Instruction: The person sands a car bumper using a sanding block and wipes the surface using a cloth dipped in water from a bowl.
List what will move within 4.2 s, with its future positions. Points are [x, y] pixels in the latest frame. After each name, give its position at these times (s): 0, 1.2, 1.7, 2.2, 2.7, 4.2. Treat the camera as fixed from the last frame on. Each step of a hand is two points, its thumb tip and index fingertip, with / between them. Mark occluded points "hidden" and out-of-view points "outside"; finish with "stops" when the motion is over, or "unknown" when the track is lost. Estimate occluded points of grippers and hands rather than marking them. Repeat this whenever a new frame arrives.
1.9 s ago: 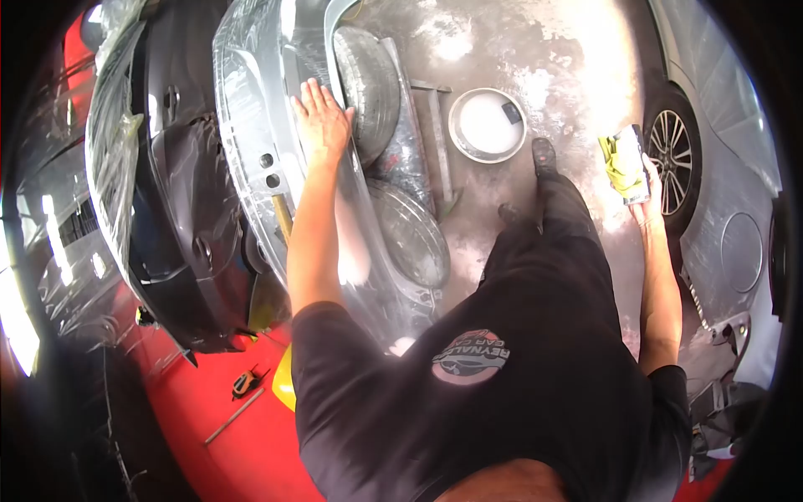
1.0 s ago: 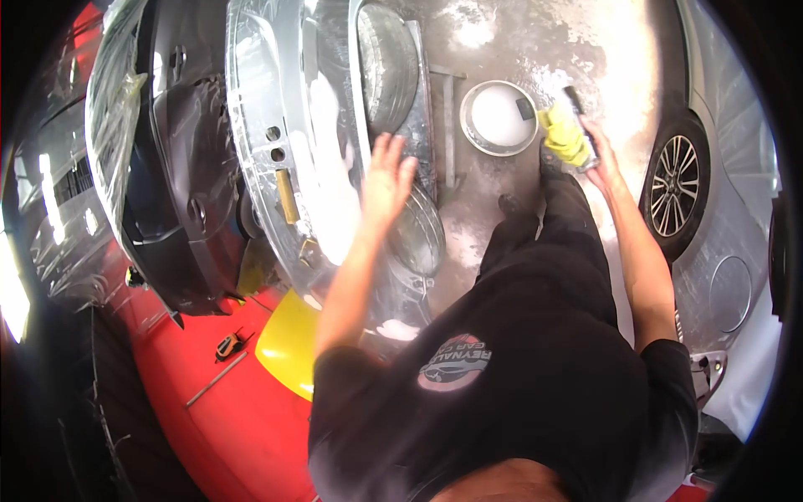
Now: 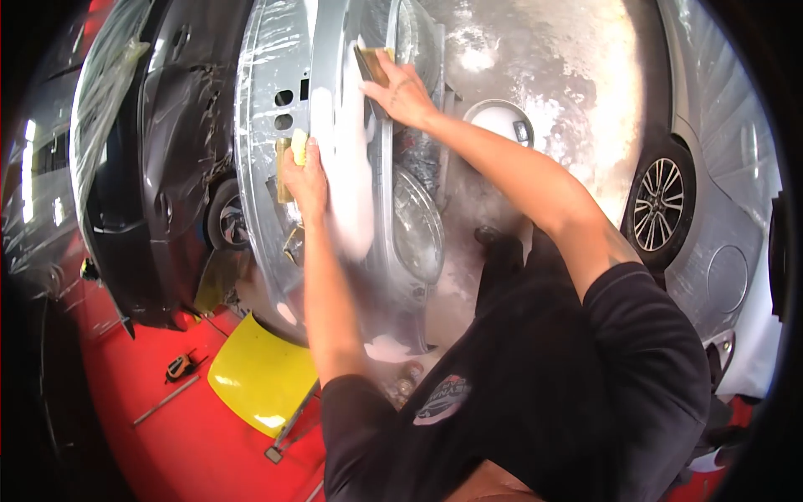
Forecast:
yellow cloth: [299, 148] [303, 148] [307, 140] [305, 135] [307, 118] [305, 120]
flat sanding block with sandpaper: [374, 73] [402, 36] [500, 137] [500, 146] [371, 50] [346, 111]
left hand: [312, 137]/[309, 142] [315, 141]/[315, 141] [316, 135]/[296, 132] [313, 136]/[292, 124] [314, 109]/[309, 110] [309, 116]/[309, 118]
right hand: [361, 84]/[379, 50] [386, 39]/[405, 17] [495, 143]/[502, 129] [496, 133]/[493, 143] [351, 61]/[371, 30] [334, 131]/[345, 92]

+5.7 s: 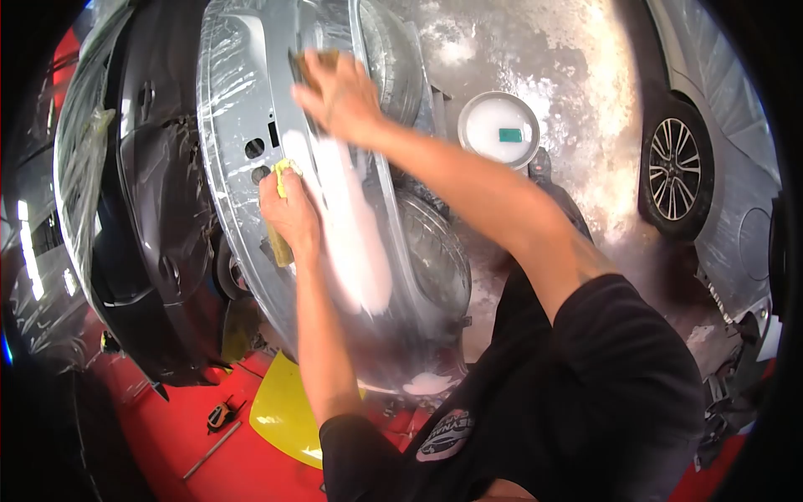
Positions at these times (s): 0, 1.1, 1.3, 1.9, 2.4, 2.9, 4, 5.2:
flat sanding block with sandpaper: [316, 78] [313, 98] [305, 57] [311, 85] [324, 138] [327, 152] [304, 31] [301, 36]
right hand: [293, 90]/[309, 48] [303, 126]/[307, 77] [292, 75]/[299, 33] [297, 110]/[306, 65] [317, 172]/[315, 120] [315, 181]/[317, 126] [285, 40]/[299, 5] [288, 54]/[290, 14]

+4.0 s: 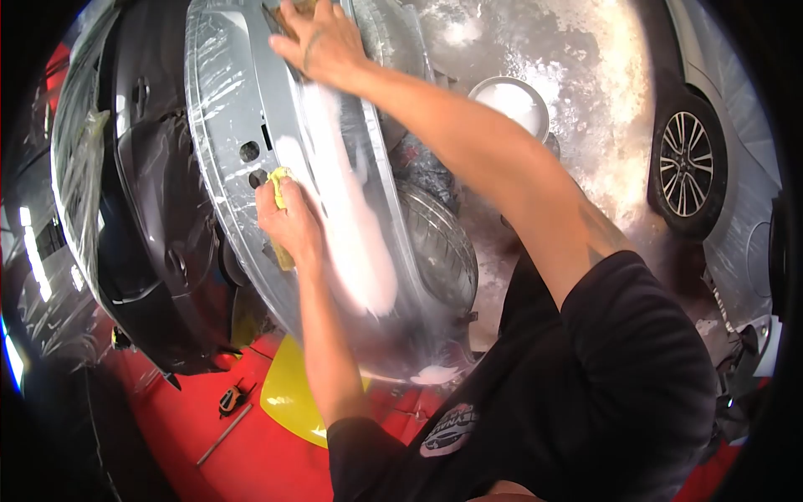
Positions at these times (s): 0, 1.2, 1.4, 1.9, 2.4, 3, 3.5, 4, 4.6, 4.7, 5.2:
yellow cloth: [279, 184] [279, 186] [278, 184] [279, 187] [278, 187] [279, 185] [278, 184] [278, 184] [277, 185] [279, 186] [352, 183]
flat sanding block with sandpaper: [291, 28] [287, 35] [308, 112] [320, 147] [323, 155] [297, 28] [292, 23] [298, 46] [315, 129] [294, 59] [590, 110]
left hand: [286, 181]/[286, 183] [286, 181]/[287, 183] [284, 179]/[285, 181] [285, 181]/[286, 181] [283, 178]/[284, 179] [287, 181]/[289, 185] [286, 180]/[287, 182] [285, 178]/[286, 181] [283, 175]/[286, 182] [284, 177]/[285, 183] [362, 210]/[361, 189]
right hand: [270, 41]/outside [274, 55]/[274, 11] [306, 153]/[298, 102] [311, 171]/[302, 119] [320, 184]/[306, 131] [281, 60]/[282, 19] [270, 37]/outside [280, 64]/[290, 20] [312, 166]/[298, 114] [284, 89]/[278, 41] [583, 102]/[589, 82]

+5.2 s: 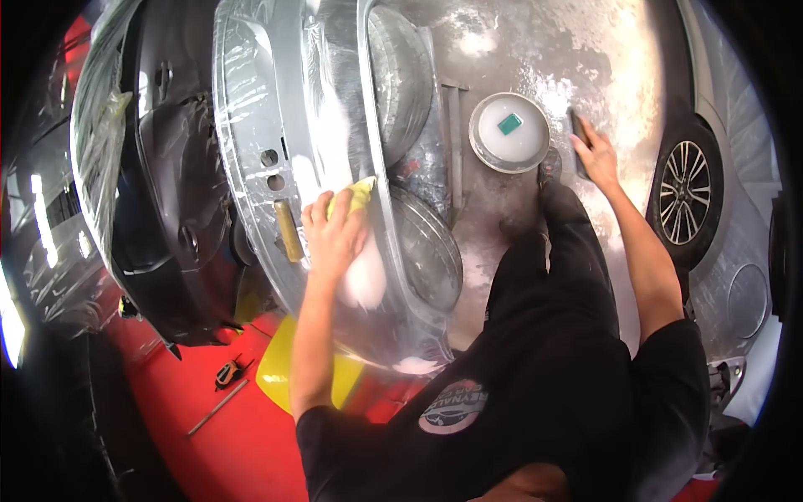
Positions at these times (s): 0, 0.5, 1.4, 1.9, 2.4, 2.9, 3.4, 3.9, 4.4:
yellow cloth: [353, 198] [327, 19] [293, 181] [294, 182] stops
flat sanding block with sandpaper: [578, 141] [642, 226] [346, 102] [331, 114] [339, 151] [337, 165] [333, 148] [329, 110] [322, 61]
left hand: [359, 220]/[358, 204] [332, 43]/[335, 17] [286, 181]/[284, 169] [289, 177]/[293, 175] [292, 178]/[294, 176] [288, 182]/[290, 183] [289, 187]/[289, 184] [288, 182]/[286, 179] [295, 183]/[296, 183]
right hand: [572, 134]/[582, 113] [638, 211]/[647, 203] [325, 114]/[343, 73] [317, 135]/[328, 93] [330, 177]/[335, 133] [332, 186]/[330, 143] [324, 169]/[323, 123] [316, 123]/[318, 78] [307, 75]/[321, 36]

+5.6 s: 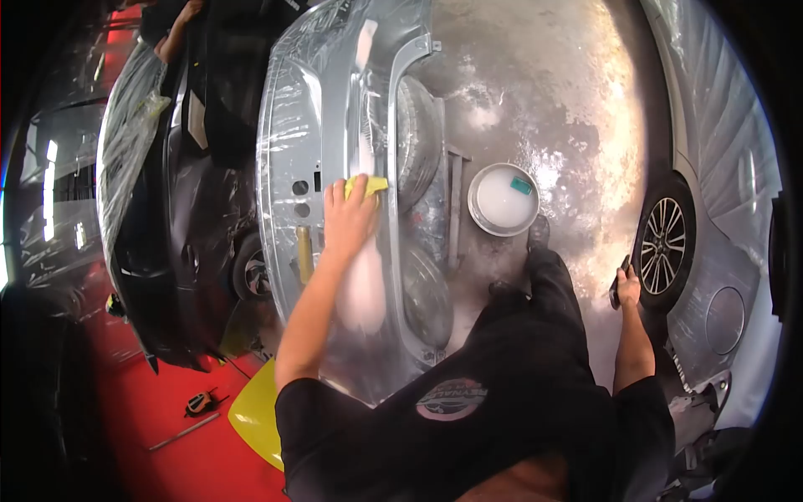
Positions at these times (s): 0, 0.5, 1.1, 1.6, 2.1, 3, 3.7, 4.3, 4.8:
yellow cloth: [364, 187] [369, 77] [382, 263] [388, 352] [394, 380] [353, 385] [357, 369] stops
flat sanding block with sandpaper: [620, 281] [613, 268] [608, 278] [601, 319] [595, 318] [611, 299] [638, 248] [635, 251] [624, 248]
left hand: [370, 206]/[370, 194] [388, 88]/[384, 78] [394, 281]/[389, 266] [400, 362]/[396, 351] [409, 387]/[406, 381] [367, 388]/[357, 384] [370, 367]/[355, 360] stops
right hand: [619, 266]/[629, 260] [611, 256]/[620, 245] [601, 268]/[609, 251] [595, 313]/[603, 298] [588, 316]/[601, 293] [604, 298]/[614, 275] [631, 245]/[635, 223] [628, 248]/[631, 229] [616, 245]/[619, 224]

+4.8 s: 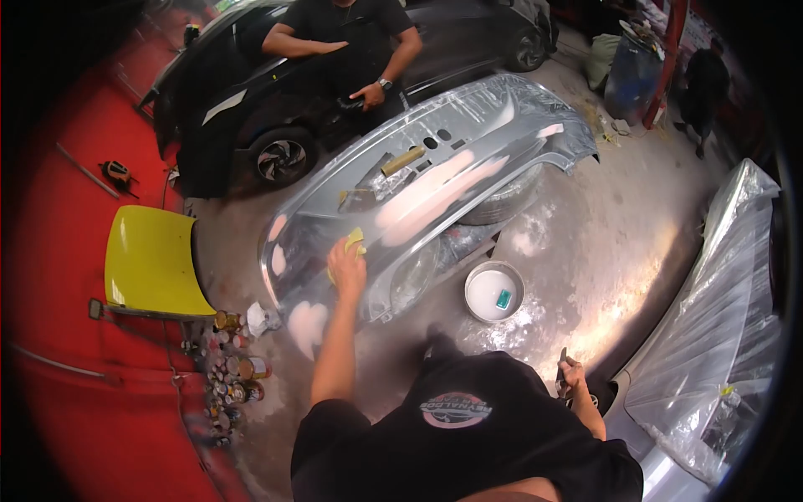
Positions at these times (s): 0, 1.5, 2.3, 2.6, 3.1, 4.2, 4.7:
yellow cloth: [349, 247] [332, 231] [334, 232] [334, 231] [334, 230] [331, 233] [289, 214]
flat sanding block with sandpaper: [561, 369] [424, 164] stops
left hand: [359, 254]/[359, 240] [339, 240]/[332, 223] [340, 239]/[334, 223] [339, 239]/[333, 223] [339, 239]/[333, 223] [340, 240]/[323, 219] [277, 203]/[248, 194]
right hand: [560, 360]/[568, 354] [418, 178]/[423, 153] stops

